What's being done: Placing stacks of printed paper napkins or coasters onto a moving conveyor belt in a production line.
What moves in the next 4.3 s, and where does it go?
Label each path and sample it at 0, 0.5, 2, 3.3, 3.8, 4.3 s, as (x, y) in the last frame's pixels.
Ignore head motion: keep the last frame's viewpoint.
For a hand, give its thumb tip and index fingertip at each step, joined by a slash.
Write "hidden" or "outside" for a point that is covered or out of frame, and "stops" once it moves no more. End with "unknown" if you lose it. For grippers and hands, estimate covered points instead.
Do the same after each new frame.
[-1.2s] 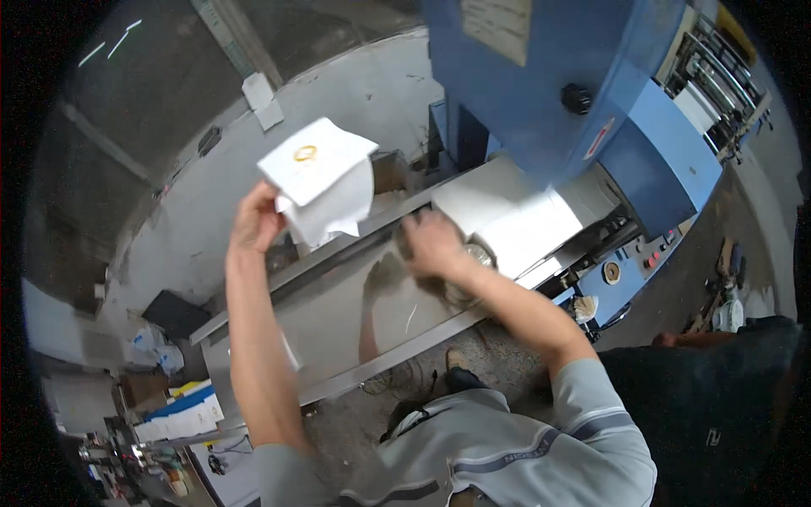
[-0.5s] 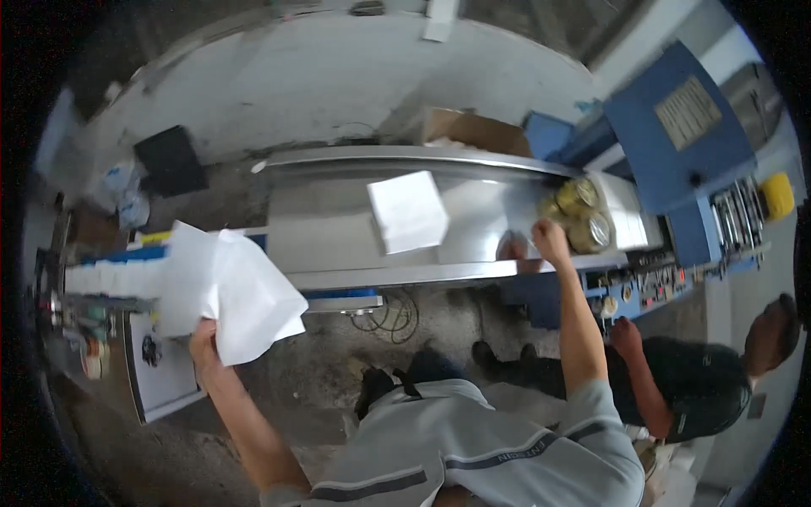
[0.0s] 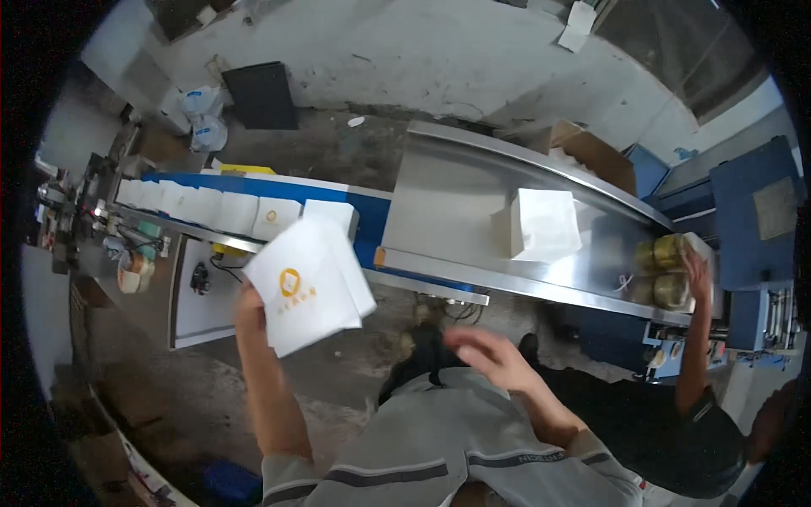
white napkin stack with orange logo: (307, 286) (358, 253) (370, 217) (465, 239) (458, 242) (365, 210)
left hand: (275, 293)/(282, 256) (320, 223)/(331, 209) (355, 180)/(381, 188) (401, 219)/(391, 219) (399, 213)/(382, 216) (358, 203)/(362, 208)
right hand: (467, 351)/(456, 332) (402, 211)/(386, 217) (432, 167)/(431, 187) (508, 214)/(491, 219) (496, 219)/(478, 221) (409, 208)/(409, 209)

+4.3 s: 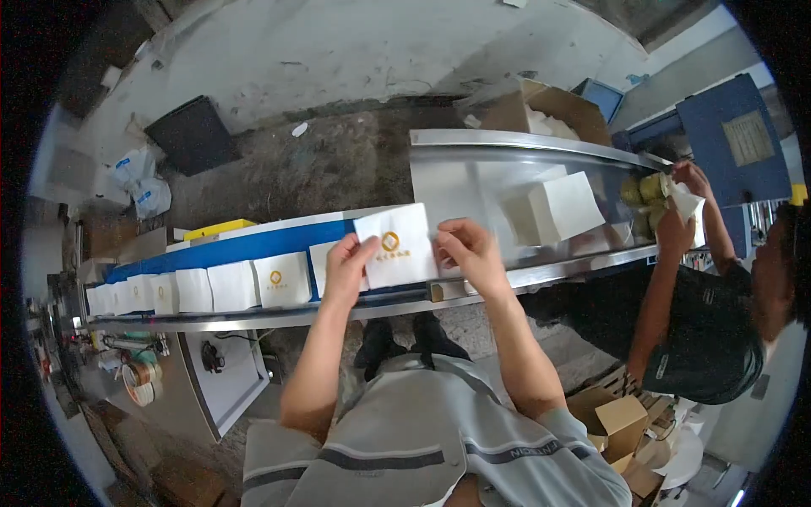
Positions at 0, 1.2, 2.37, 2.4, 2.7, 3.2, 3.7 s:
white napkin stack with orange logo: (395, 246) (413, 253) (397, 259) (392, 263) (411, 265) (411, 265) hidden
left hand: (380, 238)/(383, 241) (411, 239)/(398, 219) (388, 229)/(394, 237) (387, 229)/(389, 238) (344, 295)/(343, 288) (316, 472)/(318, 467) outside
right hand: (450, 234)/(445, 231) (475, 279)/(472, 270) (499, 304)/(493, 295) (500, 305)/(493, 296) (471, 328)/(465, 322) (314, 443)/(314, 433) (252, 491)/(252, 484)

